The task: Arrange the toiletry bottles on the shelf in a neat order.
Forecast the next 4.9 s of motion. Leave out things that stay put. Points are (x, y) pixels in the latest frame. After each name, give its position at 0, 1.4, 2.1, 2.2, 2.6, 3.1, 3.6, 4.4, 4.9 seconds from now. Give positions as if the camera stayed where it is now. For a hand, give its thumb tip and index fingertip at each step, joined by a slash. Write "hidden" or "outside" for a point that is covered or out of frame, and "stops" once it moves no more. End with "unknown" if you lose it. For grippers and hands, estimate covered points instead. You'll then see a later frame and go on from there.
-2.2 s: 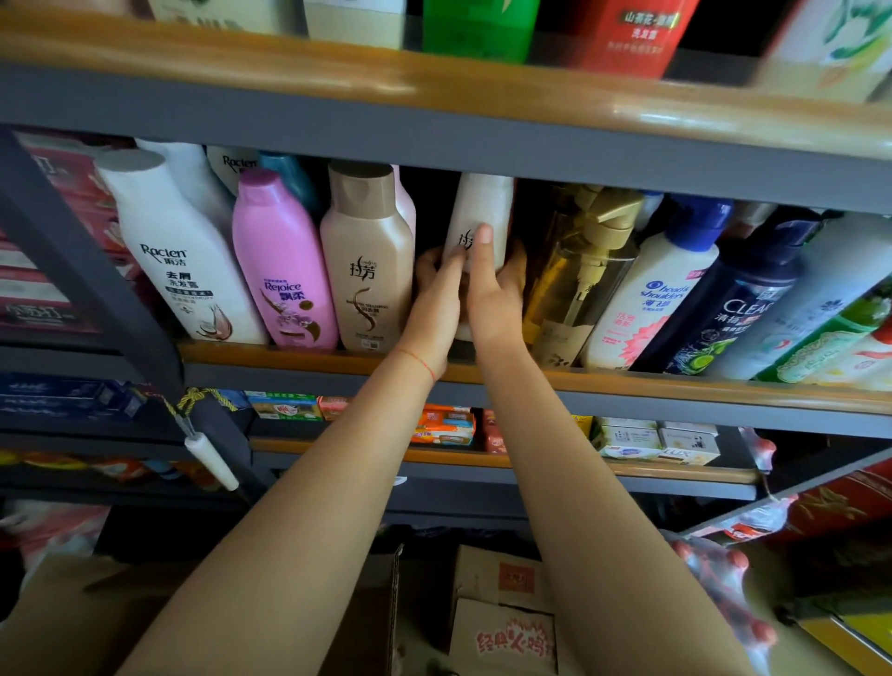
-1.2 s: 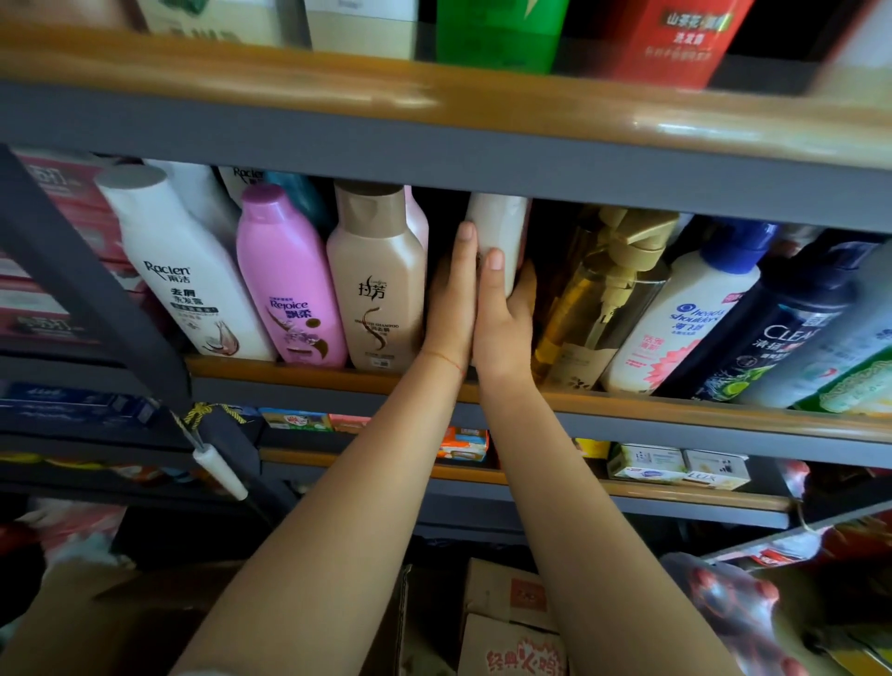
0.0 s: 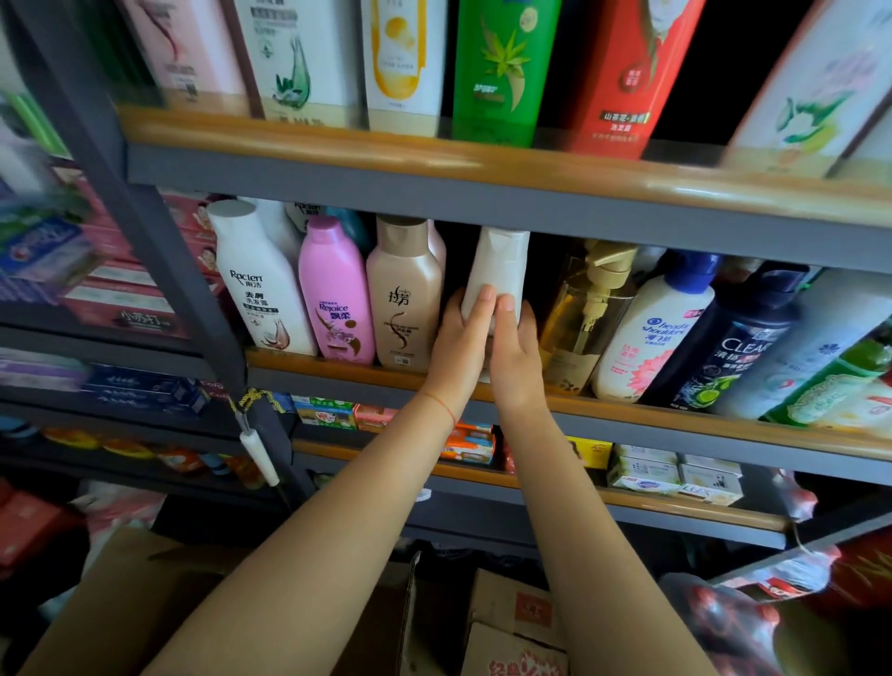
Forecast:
cream Lafang shampoo bottle: (493, 290) (484, 310) stops
white Rocien bottle with brown drop: (261, 282) (248, 275) (250, 273) (249, 275) (238, 275) (242, 276) (246, 271) (262, 270) (258, 272)
left hand: (487, 289)/(484, 284) (260, 323)/(266, 304) (239, 291)/(225, 269) (239, 290)/(229, 271) (236, 283)/(224, 261) (199, 292)/(167, 269) (258, 295)/(237, 272) (274, 283)/(261, 273) (257, 283)/(258, 267)
right hand: (503, 295)/(504, 292) (273, 342)/(285, 314) (257, 307)/(281, 327) (252, 310)/(282, 319) (210, 238)/(281, 195) (239, 266)/(285, 230) (255, 305)/(276, 293) (257, 290)/(288, 281) (275, 296)/(291, 275)

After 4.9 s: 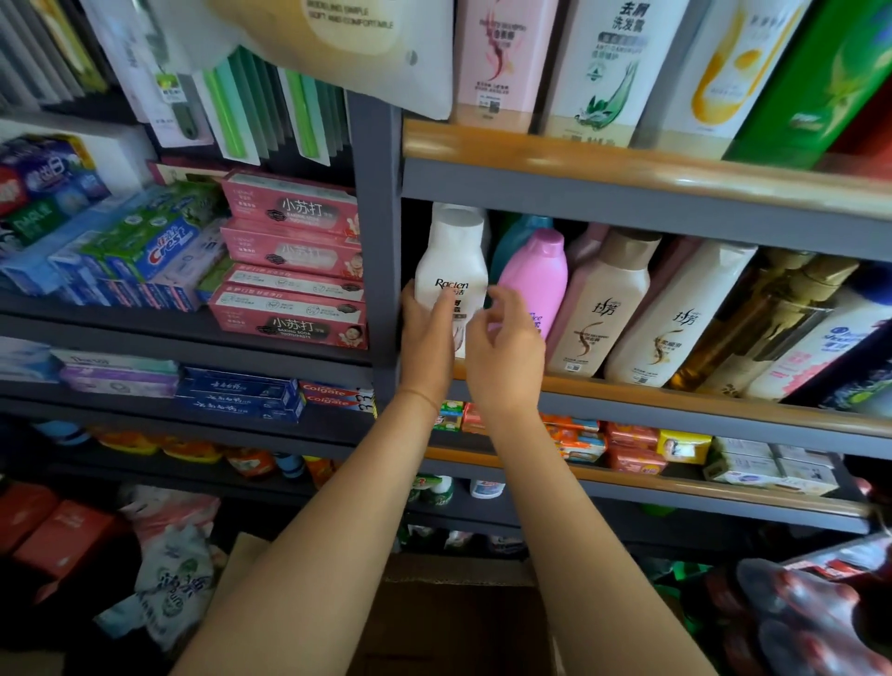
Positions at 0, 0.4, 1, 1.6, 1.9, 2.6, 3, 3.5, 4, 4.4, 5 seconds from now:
white Rocien bottle with aloe picture: hidden hidden (412, 221) (412, 221) (412, 221) (412, 221) (421, 230) (441, 234) (450, 234) (460, 227) (388, 250)
pair of pink toothpaste boxes: (291, 227) (291, 227) (291, 227) (291, 227) (291, 227) (308, 236) (272, 229) (276, 233) (278, 233) (279, 231) (254, 220)
left hand: (449, 293)/(436, 275) (444, 337)/(433, 302) (425, 325)/(432, 334) (344, 318)/(353, 325) (271, 284)/(276, 291) (336, 263)/(338, 191) (309, 245)/(290, 186) (323, 239)/(306, 193) (324, 240)/(302, 191) (322, 237)/(303, 193) (302, 270)/(299, 208)
right hand: (484, 308)/(490, 285) (432, 270)/(468, 266) (471, 280)/(484, 252) (388, 343)/(382, 354) (299, 301)/(299, 300) (375, 217)/(378, 224) (362, 211)/(341, 222) (395, 230)/(407, 224) (393, 224)/(426, 215) (398, 217)/(414, 207) (296, 236)/(319, 203)

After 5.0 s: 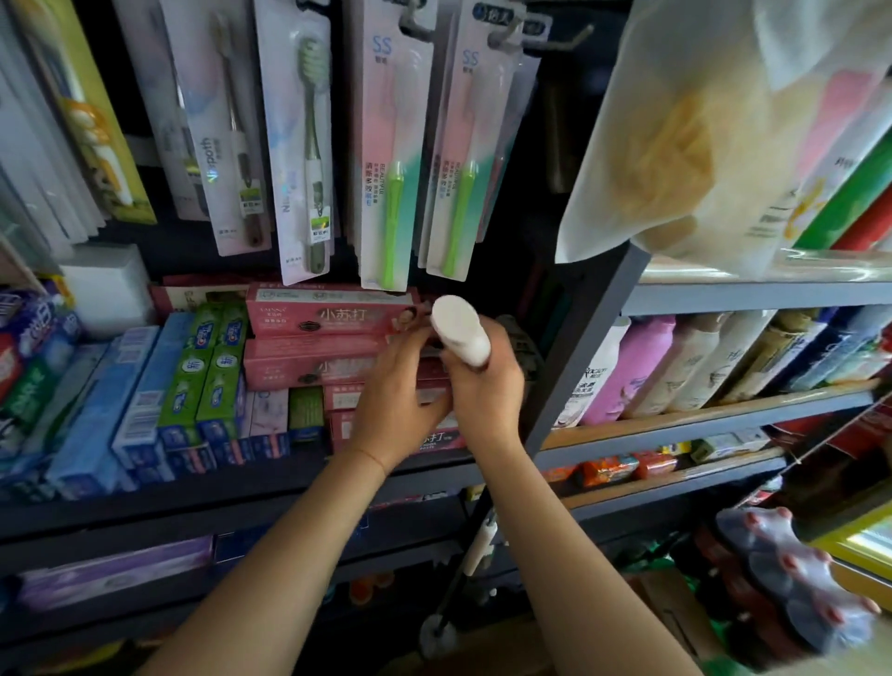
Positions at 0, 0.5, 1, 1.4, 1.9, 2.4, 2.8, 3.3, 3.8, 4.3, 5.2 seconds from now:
white Rocien bottle with aloe picture: (464, 339) (423, 367) (419, 389) (405, 393) (409, 394) (411, 392) (418, 404) (428, 403) (423, 394) (446, 291) (489, 283)
white Rocien bottle with green leaves: (521, 351) (521, 351) (521, 351) (516, 352) (500, 343) (476, 349) (451, 397) (473, 415) (470, 401) (479, 332) (508, 324)
left hand: (455, 385)/(437, 324) (455, 386)/(450, 369) (438, 378)/(433, 384) (411, 378)/(415, 387) (410, 377)/(414, 384) (414, 375)/(418, 379) (465, 379)/(468, 381) (498, 403)/(491, 404) (496, 404)/(472, 375) (513, 359)/(459, 306) (523, 344)/(490, 294)
right hand: (447, 354)/(467, 318) (464, 340)/(462, 355) (475, 367)/(480, 350) (492, 362)/(504, 343) (470, 354)/(512, 350) (443, 341)/(492, 356) (466, 367)/(475, 393) (503, 386)/(475, 378) (499, 404)/(480, 373) (462, 399)/(521, 346) (471, 385)/(514, 353)

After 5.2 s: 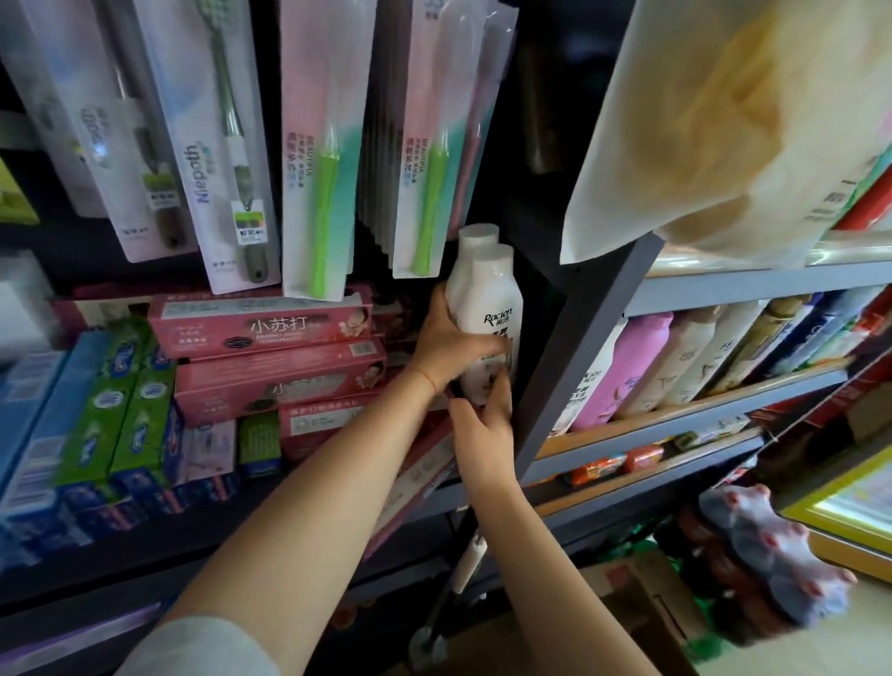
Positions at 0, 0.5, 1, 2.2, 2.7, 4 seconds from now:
white Rocien bottle with aloe picture: (466, 279) (487, 307) (501, 313) (502, 324) (509, 327) (516, 324)
white Rocien bottle with green leaves: (489, 325) (510, 338) (521, 345) (516, 360) stops
left hand: (507, 347)/(467, 291) (520, 351)/(482, 302) (525, 351)/(502, 310) (494, 354)/(473, 314) (529, 324)/(491, 297) (531, 311)/(516, 312)
right hand: (452, 399)/(498, 357) (448, 391)/(514, 356) (465, 386)/(530, 367) (607, 437)/(594, 413) (576, 373)/(610, 354) (574, 365)/(595, 363)

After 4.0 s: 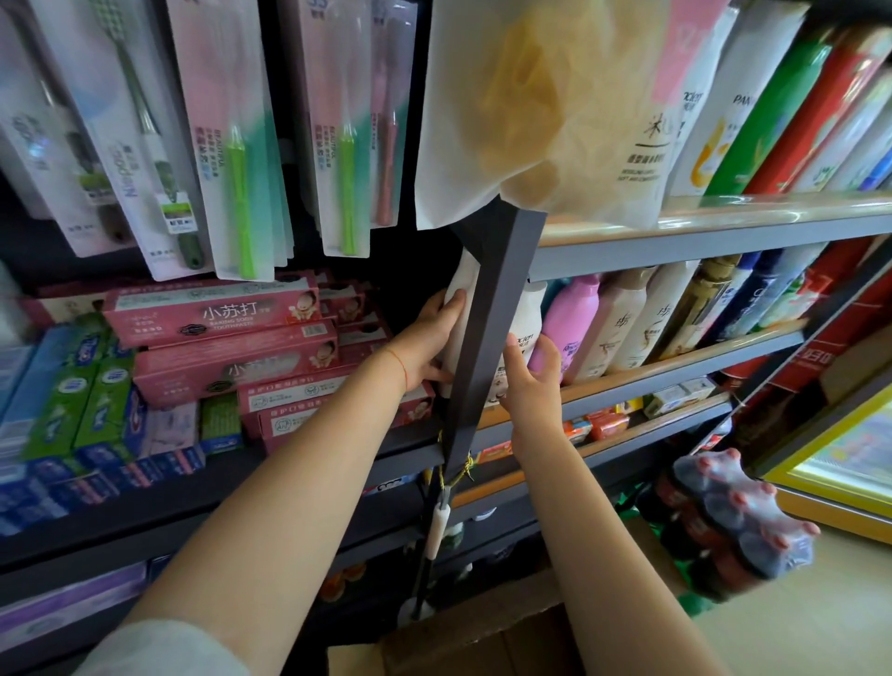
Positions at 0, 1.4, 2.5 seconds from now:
white Rocien bottle with green leaves: (457, 339) (499, 306) hidden
left hand: (469, 286)/(462, 289) (559, 396)/(553, 362) (576, 292)/(542, 276)
right hand: (508, 333)/(535, 333) (566, 377)/(567, 349) (603, 333)/(580, 299)

